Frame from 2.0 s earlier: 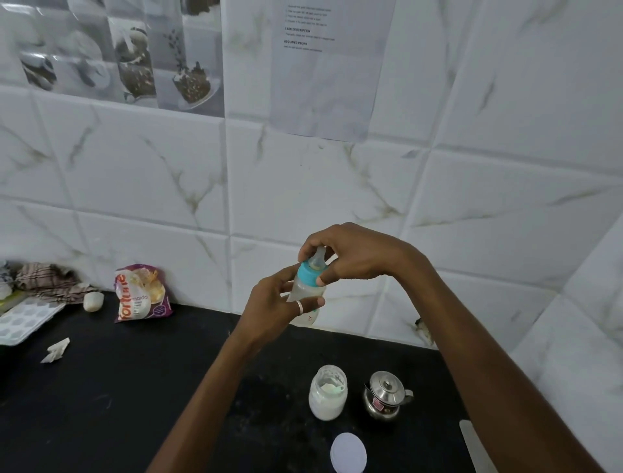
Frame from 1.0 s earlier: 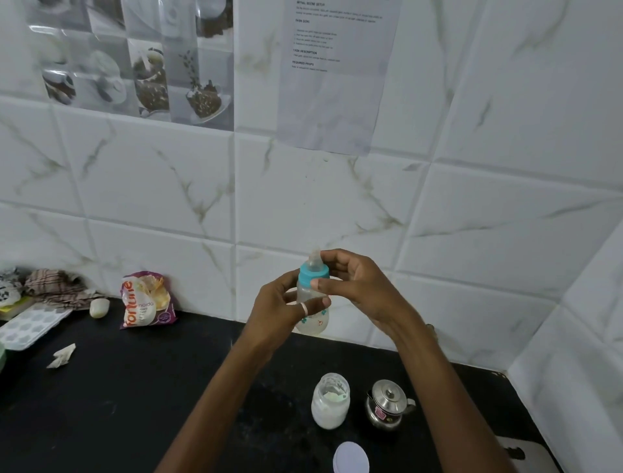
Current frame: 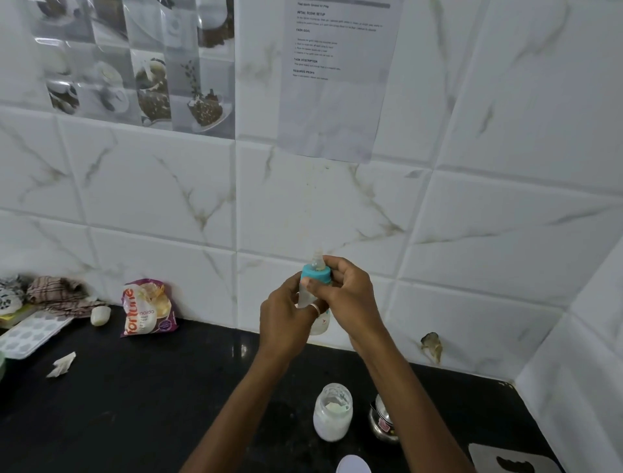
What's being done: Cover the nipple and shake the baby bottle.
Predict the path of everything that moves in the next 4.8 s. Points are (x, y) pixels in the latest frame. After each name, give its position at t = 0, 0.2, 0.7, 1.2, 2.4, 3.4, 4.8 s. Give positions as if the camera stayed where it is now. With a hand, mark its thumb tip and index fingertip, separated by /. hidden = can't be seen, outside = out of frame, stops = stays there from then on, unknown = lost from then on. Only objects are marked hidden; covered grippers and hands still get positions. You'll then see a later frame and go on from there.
baby bottle with blue collar: (314, 295) (314, 292) (314, 273) (308, 276) (355, 256) (337, 261) (340, 251)
left hand: (320, 299)/(313, 269) (317, 296)/(312, 267) (322, 279)/(321, 262) (307, 277)/(310, 265) (286, 256)/(282, 249) (288, 262)/(288, 258) (280, 260)/(282, 255)
right hand: (304, 278)/(317, 257) (303, 274)/(316, 255) (306, 254)/(310, 238) (300, 256)/(317, 242) (341, 256)/(347, 246) (335, 256)/(336, 249) (330, 245)/(336, 236)

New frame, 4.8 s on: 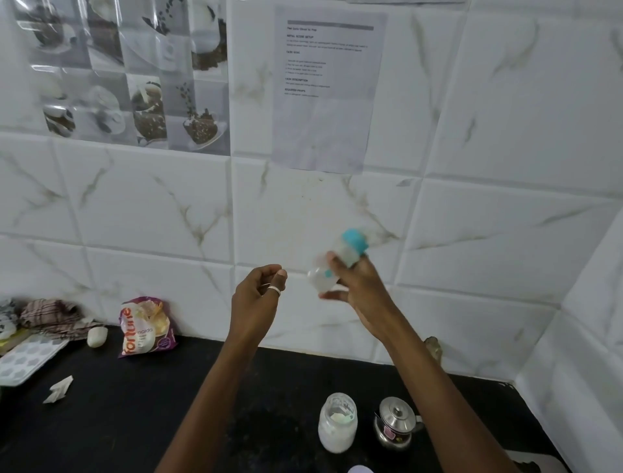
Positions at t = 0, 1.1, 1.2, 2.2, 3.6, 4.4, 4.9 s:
baby bottle with blue collar: (338, 260) (342, 271) (325, 282) (355, 283) (386, 295) (396, 286) (365, 283)
left hand: (280, 271)/(281, 267) (264, 272)/(267, 269) (262, 270)/(264, 267) (271, 274)/(273, 271) (304, 288)/(306, 284) (288, 274)/(291, 270) (282, 272)/(286, 269)
right hand: (328, 255)/(333, 246) (333, 264)/(339, 256) (321, 275)/(327, 265) (339, 275)/(345, 270) (375, 289)/(376, 284) (390, 278)/(384, 273) (369, 272)/(365, 267)

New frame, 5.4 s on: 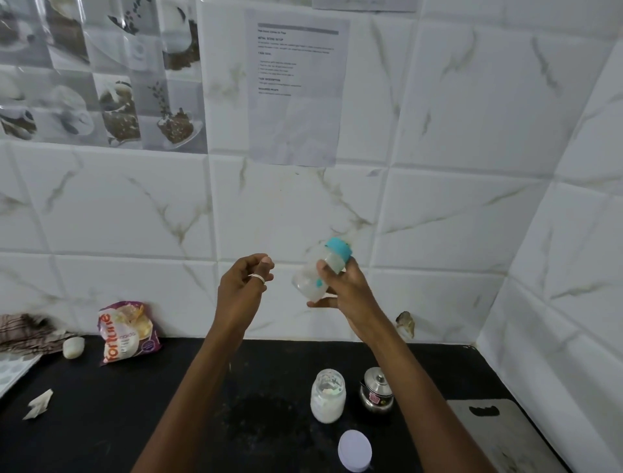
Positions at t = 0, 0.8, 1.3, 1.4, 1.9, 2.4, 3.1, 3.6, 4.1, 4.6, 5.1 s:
baby bottle with blue collar: (322, 269) (302, 288) (300, 298) (321, 289) (311, 298) (303, 303) (331, 288) (328, 292) (306, 300) (303, 304) (324, 284)
left hand: (263, 259)/(267, 255) (263, 272)/(267, 270) (255, 272)/(259, 271) (254, 274)/(258, 272) (251, 278)/(256, 276) stops
right hand: (322, 260)/(328, 252) (299, 278)/(310, 270) (298, 288)/(307, 281) (314, 283)/(323, 279) (306, 292)/(314, 284) (299, 295)/(308, 288) (321, 280)/(326, 279) (323, 284)/(324, 284) (303, 292)/(308, 284) (301, 293)/(307, 287) (318, 279)/(324, 273)

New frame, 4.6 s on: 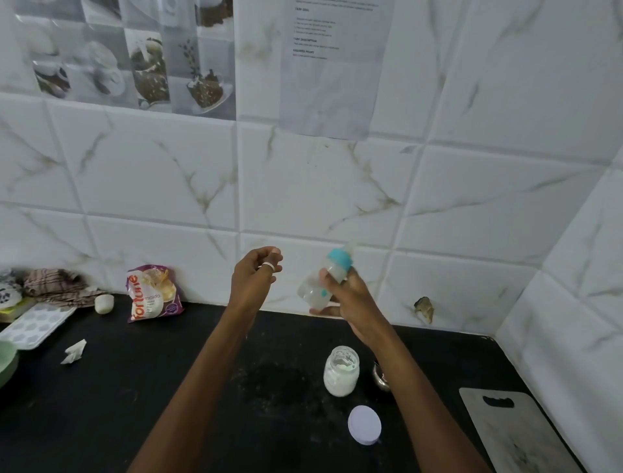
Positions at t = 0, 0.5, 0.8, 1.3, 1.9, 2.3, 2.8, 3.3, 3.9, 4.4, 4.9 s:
baby bottle with blue collar: (326, 279) (348, 261) (342, 268) (363, 261) (340, 264) (336, 266) (333, 267) (333, 271) (330, 272) (334, 263) (361, 252)
right hand: (325, 268)/(330, 263) (343, 255)/(349, 250) (339, 258)/(345, 256) (355, 253)/(358, 253) (336, 256)/(341, 253) (334, 256)/(337, 252) (335, 257)/(338, 252) (333, 262)/(336, 257) (331, 262)/(334, 257) (330, 255)/(337, 249) (354, 243)/(359, 242)

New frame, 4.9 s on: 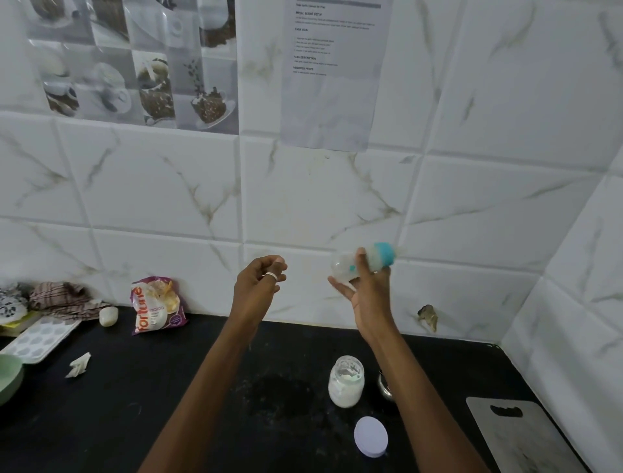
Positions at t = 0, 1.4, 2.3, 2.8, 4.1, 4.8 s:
baby bottle with blue collar: (363, 261) (352, 272) (336, 283) (356, 271) (356, 272) (331, 285)
right hand: (355, 253)/(361, 252) (345, 264)/(350, 263) (339, 271)/(340, 269) (353, 263)/(353, 262) (353, 262)/(351, 263) (334, 274)/(336, 269)

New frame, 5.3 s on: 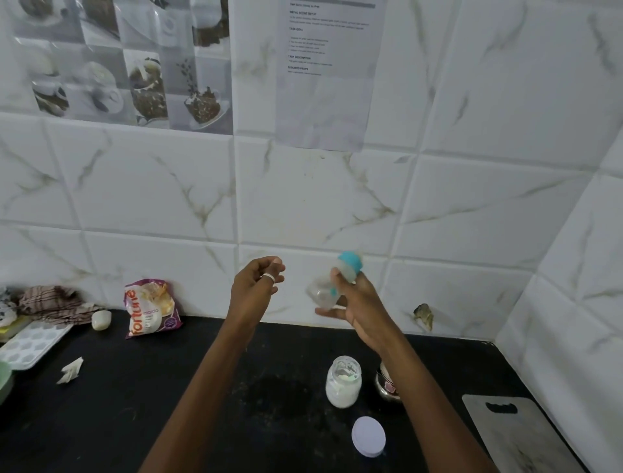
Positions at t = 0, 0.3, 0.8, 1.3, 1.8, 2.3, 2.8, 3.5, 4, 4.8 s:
baby bottle with blue collar: (335, 280) (328, 287) (351, 275) (362, 273) (359, 274) (342, 279) (333, 288) (349, 277) (362, 269) (372, 261)
right hand: (335, 270)/(337, 266) (329, 276)/(330, 271) (347, 266)/(347, 266) (354, 266)/(354, 266) (353, 266)/(354, 265) (341, 271)/(342, 266) (334, 278)/(336, 272) (343, 268)/(347, 266) (356, 260)/(357, 259) (363, 255)/(365, 254)

